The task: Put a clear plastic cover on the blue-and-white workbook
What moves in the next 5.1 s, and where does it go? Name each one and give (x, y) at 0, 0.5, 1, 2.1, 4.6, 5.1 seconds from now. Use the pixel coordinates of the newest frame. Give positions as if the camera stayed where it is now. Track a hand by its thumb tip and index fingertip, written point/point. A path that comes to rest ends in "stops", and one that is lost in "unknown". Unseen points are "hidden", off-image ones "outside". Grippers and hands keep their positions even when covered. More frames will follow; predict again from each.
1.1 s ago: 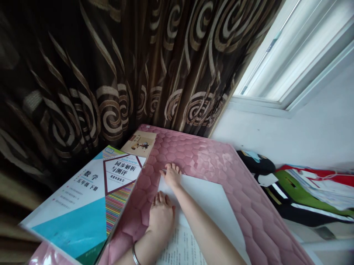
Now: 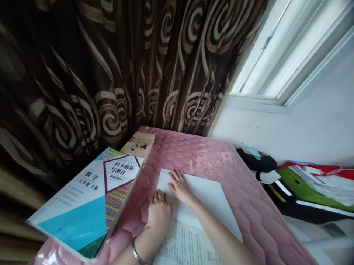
tan-and-white Chinese workbook in clear cover: (191, 227) (191, 227) (191, 227) (191, 227) (211, 204) (209, 203)
left hand: (167, 203)/(165, 194) (167, 202)/(168, 193) (229, 221)/(221, 201) unknown
right hand: (169, 184)/(169, 174) (215, 202)/(210, 191) (220, 200)/(219, 189) (225, 205)/(223, 187) (261, 217)/(259, 217) (256, 208)/(246, 204)

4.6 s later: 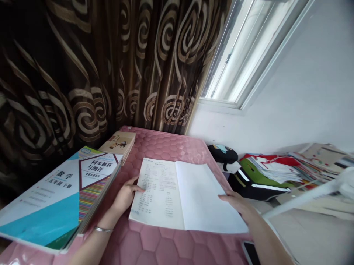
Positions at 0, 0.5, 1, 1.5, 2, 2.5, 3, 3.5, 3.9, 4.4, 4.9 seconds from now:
tan-and-white Chinese workbook in clear cover: (181, 191) (180, 190) (180, 189) (162, 189) (157, 190) stops
left hand: (140, 191)/(145, 192) (141, 189)/(149, 187) (197, 196)/(188, 183) (152, 173)/(161, 178) (138, 190)/(135, 200) (136, 195)/(133, 201) stops
right hand: (218, 196)/(217, 196) (214, 189)/(209, 188) unknown

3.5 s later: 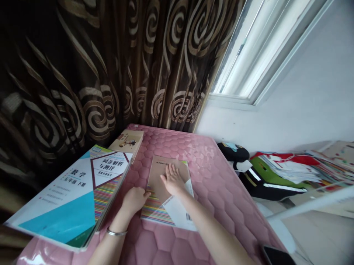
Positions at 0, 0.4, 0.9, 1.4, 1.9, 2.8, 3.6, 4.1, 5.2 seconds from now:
tan-and-white Chinese workbook in clear cover: (168, 188) (168, 188) (168, 188) (168, 188) (168, 188) (171, 189) (167, 191) (176, 191) (179, 187)
left hand: (148, 192)/(143, 198) (148, 192)/(142, 198) (148, 191)/(143, 200) (148, 192)/(142, 197) (147, 193)/(142, 197) (154, 200)/(150, 206) (193, 211)/(194, 209) (175, 191)/(170, 179) (172, 169)/(169, 161)
right hand: (161, 175)/(166, 167) (165, 204)/(168, 189) (152, 221)/(152, 198) (156, 251)/(153, 217) (154, 192)/(155, 178) (174, 187)/(177, 178) (188, 181)/(184, 179) (194, 182)/(189, 177) (197, 182)/(194, 178)

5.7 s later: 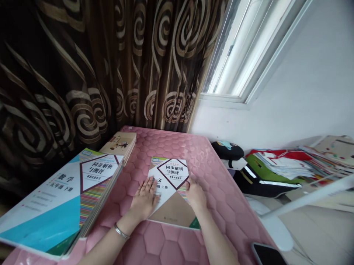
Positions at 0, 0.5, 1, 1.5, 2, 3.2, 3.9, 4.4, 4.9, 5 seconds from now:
tan-and-white Chinese workbook in clear cover: (169, 188) (168, 187) (168, 187) (168, 187) (167, 176) stops
left hand: (158, 195)/(156, 181) (159, 195)/(156, 181) (156, 195)/(156, 181) (156, 194)/(156, 181) (156, 183)/(158, 173) (144, 201)/(149, 193) (142, 202)/(149, 194) (164, 206)/(167, 204) (145, 201)/(148, 196) (143, 202)/(148, 195)
right hand: (190, 183)/(188, 178) (164, 169)/(168, 162) (159, 192)/(165, 180) (174, 224)/(177, 197) (172, 206)/(175, 184) (190, 210)/(186, 200) (195, 210)/(188, 201) (165, 209)/(167, 197) (184, 209)/(178, 201) (188, 210)/(181, 200)

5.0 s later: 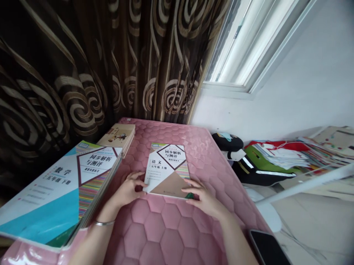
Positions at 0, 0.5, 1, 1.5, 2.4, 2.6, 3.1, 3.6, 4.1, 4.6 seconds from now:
left hand: (143, 193)/(147, 187) (140, 193)/(147, 186) (144, 184)/(147, 182) (141, 181)/(142, 181) (141, 173)/(143, 166) (147, 180)/(147, 169) (149, 183)/(149, 173) (168, 184)/(172, 183) (146, 181)/(149, 179) (138, 180)/(145, 178)
right hand: (187, 200)/(181, 191) (191, 201)/(184, 192) (176, 166)/(177, 166) (175, 151)/(176, 146) (200, 178)/(204, 182) (199, 179)/(202, 182) (202, 177)/(202, 177) (171, 187)/(173, 184) (192, 188)/(190, 185) (205, 190)/(195, 184)

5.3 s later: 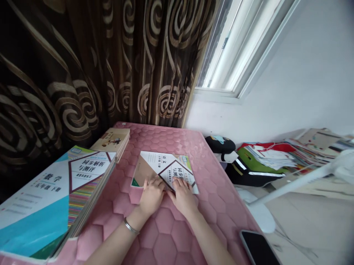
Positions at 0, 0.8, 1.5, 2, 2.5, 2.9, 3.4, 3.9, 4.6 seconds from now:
left hand: (163, 190)/(166, 188) (134, 184)/(141, 183) (132, 183)/(139, 179) (137, 181)/(140, 180) (142, 184)/(145, 179) (153, 197)/(157, 190) (158, 203)/(160, 194) (140, 198)/(145, 194) (161, 202)/(165, 199)
right hand: (169, 189)/(170, 182) (194, 191)/(187, 185) (177, 159)/(177, 158) (188, 174)/(190, 177) (187, 179)/(186, 175) (186, 180)/(186, 177) (163, 203)/(165, 197) (190, 205)/(184, 200) (167, 204)/(170, 200)

